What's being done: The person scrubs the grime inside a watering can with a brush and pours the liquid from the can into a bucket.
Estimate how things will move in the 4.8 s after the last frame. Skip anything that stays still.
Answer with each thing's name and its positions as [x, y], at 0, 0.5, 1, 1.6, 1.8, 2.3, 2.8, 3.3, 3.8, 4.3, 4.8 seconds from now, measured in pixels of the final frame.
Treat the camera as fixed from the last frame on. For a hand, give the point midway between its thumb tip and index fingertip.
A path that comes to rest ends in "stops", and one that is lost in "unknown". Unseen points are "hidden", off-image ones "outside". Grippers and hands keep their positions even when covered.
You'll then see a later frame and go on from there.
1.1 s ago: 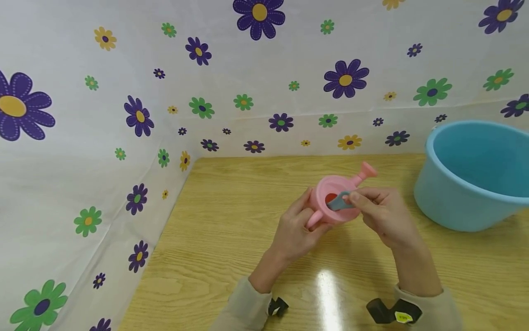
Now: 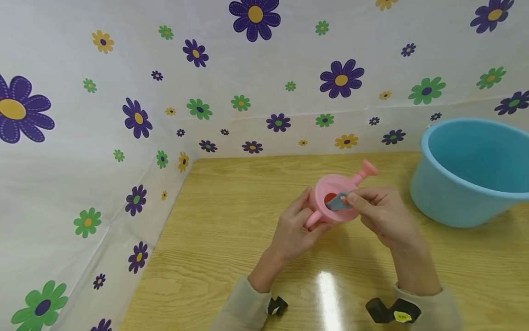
small blue-grey brush: [338, 201] [339, 201] [348, 202] [333, 199] [335, 197] [333, 199] [337, 200] [341, 199] [337, 201] [351, 199] [345, 203]
right hand: [332, 196] [335, 196] [347, 193] [326, 191] [326, 187] [315, 199] [323, 195] [332, 193] [321, 196] [347, 185] [334, 194]

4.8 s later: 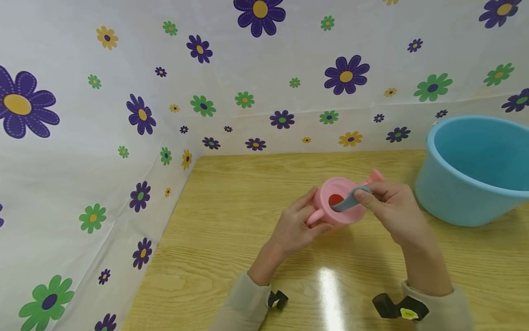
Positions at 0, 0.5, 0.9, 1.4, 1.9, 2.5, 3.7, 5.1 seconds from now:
right hand: [339, 192] [333, 195] [353, 183] [328, 197] [338, 192] [328, 198] [336, 195] [336, 196]

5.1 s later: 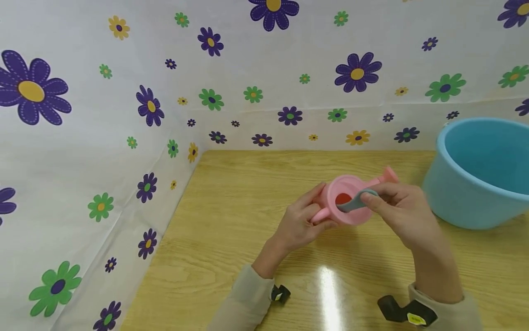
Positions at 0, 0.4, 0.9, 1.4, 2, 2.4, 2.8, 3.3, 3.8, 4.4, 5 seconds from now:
right hand: [345, 194] [336, 195] [340, 193] [341, 192] [337, 193] [350, 192] [337, 195] [341, 195] [339, 198] [336, 193] [337, 187]

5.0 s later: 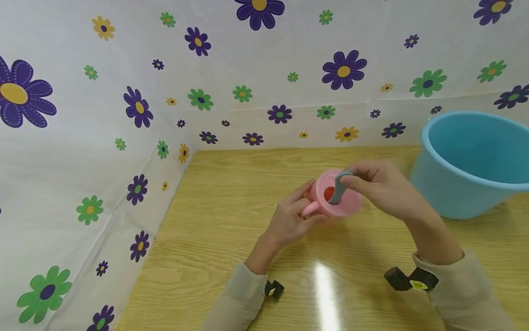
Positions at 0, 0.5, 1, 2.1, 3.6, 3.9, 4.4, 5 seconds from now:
right hand: [325, 183] [322, 190] [320, 187] [317, 189] [323, 185] [318, 194] [320, 189] [324, 185]

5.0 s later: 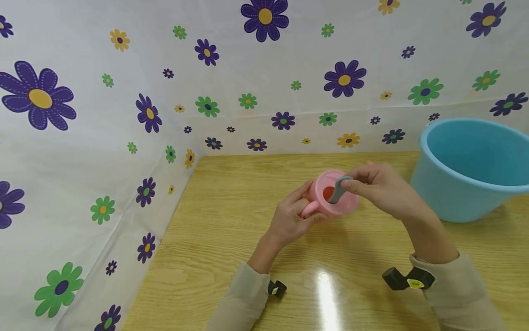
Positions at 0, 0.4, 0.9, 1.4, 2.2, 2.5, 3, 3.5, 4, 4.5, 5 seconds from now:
pink watering can: [334, 194] [332, 194] [333, 194] [331, 193] [330, 191] [329, 189] [327, 189] [328, 190] [327, 191] [321, 189] [313, 188]
small blue-grey brush: [340, 188] [333, 193] [338, 190] [332, 192] [332, 191] [332, 189] [334, 190] [341, 191] [341, 188] [335, 175] hidden
left hand: [303, 215] [303, 215] [302, 214] [301, 214] [301, 213] [301, 212] [301, 211] [302, 212] [304, 211] [306, 206] [297, 202]
right hand: [326, 187] [319, 193] [326, 186] [318, 192] [319, 190] [320, 189] [322, 190] [320, 191] [324, 182] [316, 171] [307, 173]

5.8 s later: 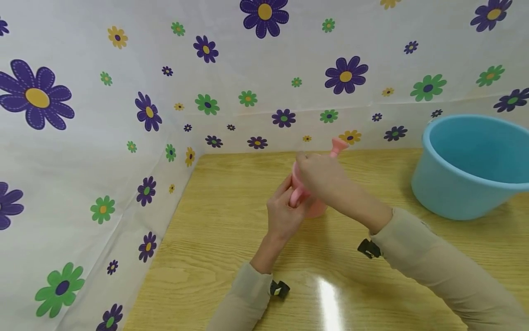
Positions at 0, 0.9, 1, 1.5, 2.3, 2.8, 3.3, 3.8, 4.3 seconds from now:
right hand: [288, 172] [294, 162] [295, 163] [301, 154] [308, 153] [306, 161] [307, 163] [313, 159] [308, 161]

